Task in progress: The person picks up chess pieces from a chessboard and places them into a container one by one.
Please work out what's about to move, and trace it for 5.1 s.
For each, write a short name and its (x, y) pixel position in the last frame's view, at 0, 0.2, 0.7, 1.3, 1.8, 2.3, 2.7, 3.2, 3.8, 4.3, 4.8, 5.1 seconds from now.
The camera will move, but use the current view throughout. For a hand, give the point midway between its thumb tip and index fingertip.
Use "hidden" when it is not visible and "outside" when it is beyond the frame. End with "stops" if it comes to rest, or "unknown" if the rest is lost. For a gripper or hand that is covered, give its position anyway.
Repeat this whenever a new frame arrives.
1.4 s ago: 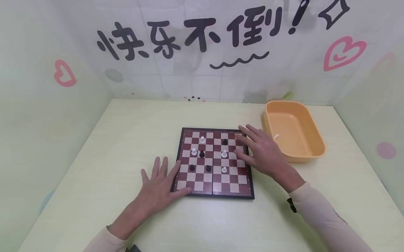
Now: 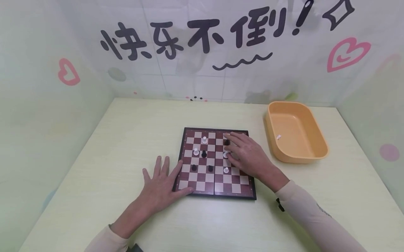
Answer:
white chess piece: (226, 155) (226, 155) (226, 154) (229, 153) (232, 152) (235, 152) (240, 152) (247, 153) (257, 150) (267, 149) (274, 147) (279, 145)

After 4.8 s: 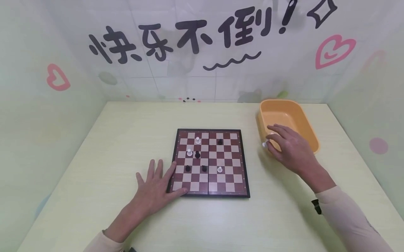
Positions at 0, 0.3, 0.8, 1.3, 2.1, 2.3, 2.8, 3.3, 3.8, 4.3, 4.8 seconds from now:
white chess piece: (265, 144) (270, 142) (277, 141) hidden hidden hidden (285, 142) stops
right hand: (262, 142) (266, 141) (274, 139) (280, 137) (279, 138) (277, 138) (272, 138) (263, 140) (255, 144) (237, 155) (231, 160)

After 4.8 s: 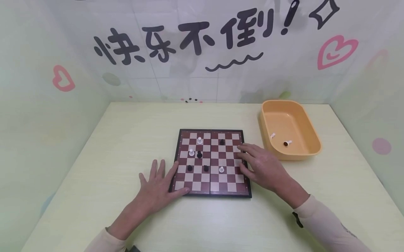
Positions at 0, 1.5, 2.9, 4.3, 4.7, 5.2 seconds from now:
white chess pawn: (222, 169) (221, 170) (227, 167) (239, 165) (242, 162) (246, 159)
right hand: (232, 160) (216, 169) (222, 166) (235, 164) (237, 161) (242, 159)

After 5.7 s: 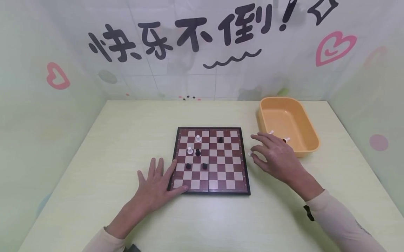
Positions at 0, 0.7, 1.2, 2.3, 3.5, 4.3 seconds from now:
white chess pawn: (250, 153) (261, 147) (267, 144) hidden hidden hidden
right hand: (247, 153) (258, 148) (264, 145) (276, 138) (257, 143) (245, 145)

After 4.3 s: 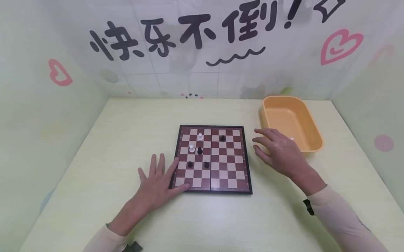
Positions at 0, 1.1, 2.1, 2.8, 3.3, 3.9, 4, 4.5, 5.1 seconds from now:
right hand: (248, 144) (237, 148) (227, 154) (219, 158) (213, 162) (206, 164) (206, 164) (201, 164) (201, 164)

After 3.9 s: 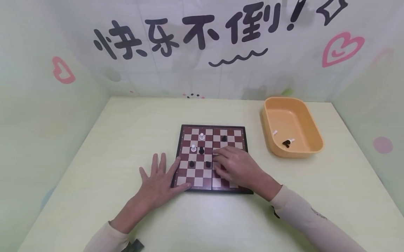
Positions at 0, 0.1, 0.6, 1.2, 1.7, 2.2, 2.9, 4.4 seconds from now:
black chess piece: (208, 165) (208, 165) (208, 164) (208, 164) (210, 164) (214, 160) (225, 156) (249, 149)
right hand: (208, 163) (207, 164) (203, 164) (203, 163) (205, 162) (211, 158) (221, 154) (245, 149)

